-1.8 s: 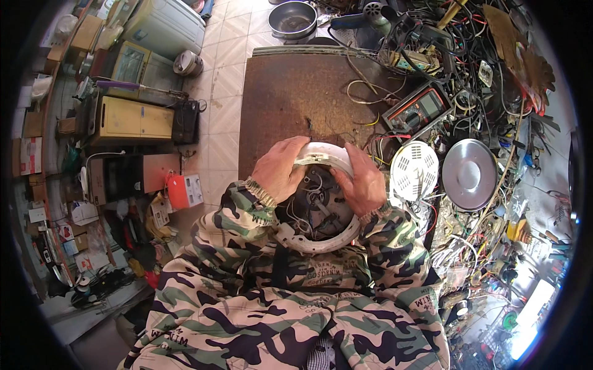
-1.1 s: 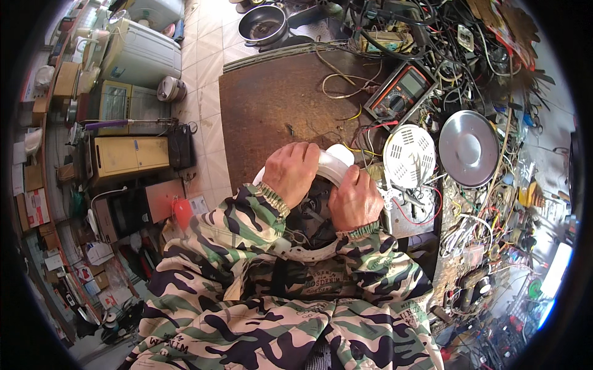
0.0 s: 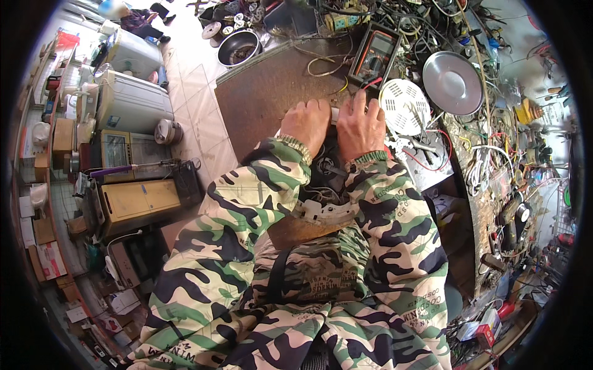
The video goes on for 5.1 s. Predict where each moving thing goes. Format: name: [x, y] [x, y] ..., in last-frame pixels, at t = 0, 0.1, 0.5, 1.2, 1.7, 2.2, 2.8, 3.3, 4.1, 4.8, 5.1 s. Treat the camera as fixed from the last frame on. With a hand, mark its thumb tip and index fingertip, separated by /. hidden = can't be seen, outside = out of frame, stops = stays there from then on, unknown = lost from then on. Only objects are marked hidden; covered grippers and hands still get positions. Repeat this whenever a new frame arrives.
left hand: [320, 116]/[318, 112] [321, 121]/[320, 114] [323, 128]/[321, 115] [228, 156]/[223, 142] [277, 193]/[263, 169] [278, 174]/[267, 151] [277, 175]/[266, 152] [260, 224]/[260, 218] [295, 238]/[291, 225] [296, 234]/[295, 227] [302, 237]/[298, 224]
right hand: [348, 114]/[354, 101] [345, 120]/[350, 95] [353, 128]/[379, 86] [383, 228]/[392, 215] [383, 179]/[393, 155] [373, 173]/[388, 150] [372, 175]/[386, 154] [402, 207]/[401, 226] [414, 162]/[415, 161] [446, 177]/[451, 178] [471, 179]/[480, 184]

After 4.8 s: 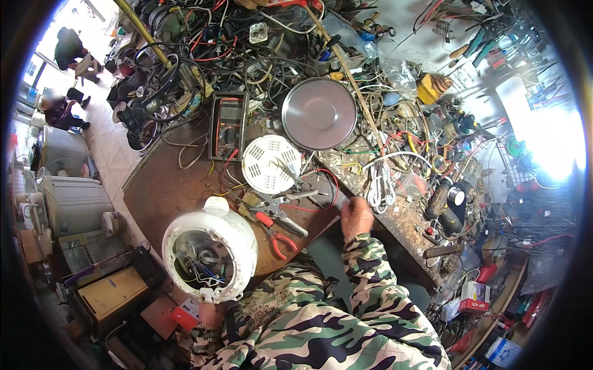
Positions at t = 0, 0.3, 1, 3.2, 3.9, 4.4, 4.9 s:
white rice cooker body: [210, 253] [210, 253] [210, 253] [207, 262] [204, 268] stops
white power cord: [380, 188] [380, 179] [383, 174] [227, 323] [223, 336] [240, 320] [241, 322]
left hand: [226, 298]/[226, 292] [229, 300]/[225, 289] [230, 302]/[223, 295] [234, 323]/[215, 309] [208, 336]/[201, 325] [211, 321]/[201, 314] [230, 326]/[232, 310]
right hand: [343, 203]/[350, 202] [373, 195]/[385, 195] [384, 187]/[393, 181] [231, 275]/[211, 263] [240, 303]/[235, 295] [236, 304]/[235, 297] [243, 320]/[245, 322]

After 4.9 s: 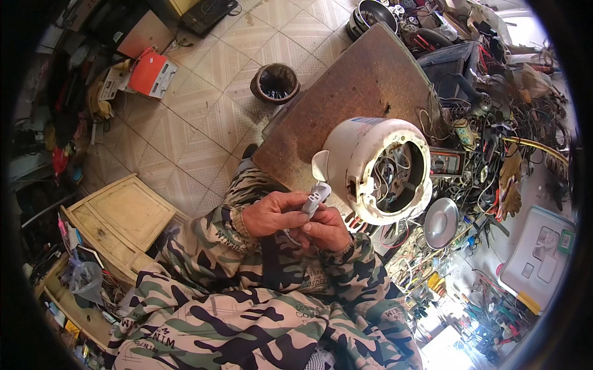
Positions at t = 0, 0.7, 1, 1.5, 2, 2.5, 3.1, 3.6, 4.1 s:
white power cord: [301, 222] [294, 182] [294, 180] [308, 208] [317, 236] [319, 236] [320, 237] [319, 237] [325, 237]
left hand: [305, 216]/[321, 209] [329, 202]/[331, 181] [334, 204]/[335, 181] [327, 200]/[325, 183] [338, 193]/[331, 190] [342, 192]/[331, 194] [342, 194]/[335, 193] [339, 198]/[336, 194] [338, 202]/[338, 196]
right hand: [306, 224]/[293, 222] [381, 195]/[387, 184] [371, 197]/[379, 177] [365, 201]/[375, 178] [354, 206]/[374, 176] [352, 209]/[373, 179] [350, 210]/[371, 180] stops

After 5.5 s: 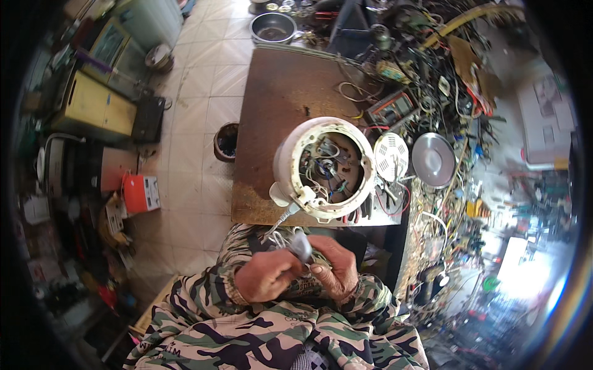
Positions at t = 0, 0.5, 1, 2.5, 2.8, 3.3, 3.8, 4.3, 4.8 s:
white power cord: [287, 239] [329, 262] [350, 236] [350, 210] [332, 232] [288, 255] [366, 192] [386, 165] [326, 222]
left hand: [295, 275]/[296, 271] [302, 250]/[309, 242] [306, 239]/[308, 212] [300, 256]/[303, 247] [272, 241]/[274, 233] [249, 241]/[248, 238] [258, 240]/[255, 236] [260, 220]/[257, 217] [256, 212]/[253, 210]
right hand: [306, 266]/[307, 241] [422, 278]/[413, 270] [464, 228]/[450, 220] [489, 178]/[484, 177] [396, 103]/[395, 106] [379, 85]/[382, 92] [379, 83]/[386, 91] [381, 81]/[389, 90] [406, 142]/[406, 131]

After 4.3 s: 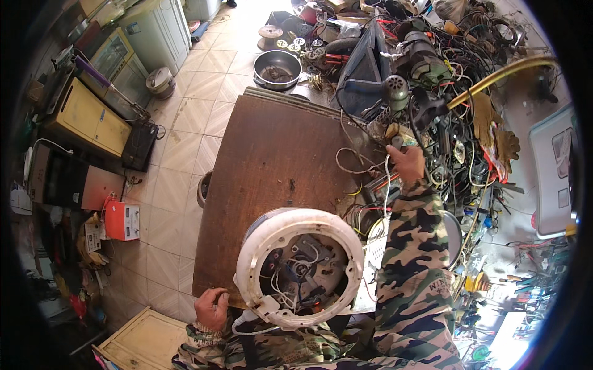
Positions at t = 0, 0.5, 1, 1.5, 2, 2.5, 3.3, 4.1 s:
white rice cooker body: [299, 267] [299, 267] [299, 267] [299, 267] [313, 284] [313, 284] [314, 287] [278, 245]
white power cord: [382, 242] [301, 311] stops
left hand: [226, 298]/[224, 294] [223, 288]/[220, 285] [214, 272]/[209, 267] [258, 332]/[258, 335] [308, 300]/[333, 305] [311, 297]/[331, 300] [311, 297]/[330, 300] [179, 307]/[178, 303]
right hand: [387, 146]/[394, 156] [410, 244]/[411, 228] [355, 279]/[355, 273] [357, 267]/[360, 266] [386, 310]/[353, 297] [390, 304]/[354, 290] [390, 306]/[357, 289] [385, 215]/[388, 210]

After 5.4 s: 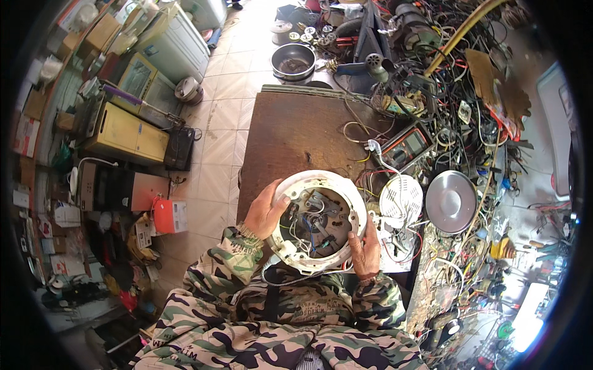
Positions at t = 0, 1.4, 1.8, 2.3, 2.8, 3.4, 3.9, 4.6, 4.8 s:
small dark screw: hidden hidden [291, 159] [293, 198] [293, 196] hidden hidden hidden hidden
left hand: [289, 198]/[281, 180] [308, 159]/[312, 155] [294, 164]/[296, 157] [288, 201]/[292, 191] [283, 188]/[284, 177] [303, 175]/[305, 167] [308, 179]/[311, 173] [336, 226]/[341, 215] [345, 222]/[350, 213]
right hand: [351, 232]/[368, 213] [350, 236]/[367, 225] [352, 235]/[368, 224] [352, 235]/[367, 223] [350, 235]/[367, 222] [355, 242]/[372, 233] [354, 244]/[371, 233] [347, 233]/[365, 219] [342, 232]/[362, 218]

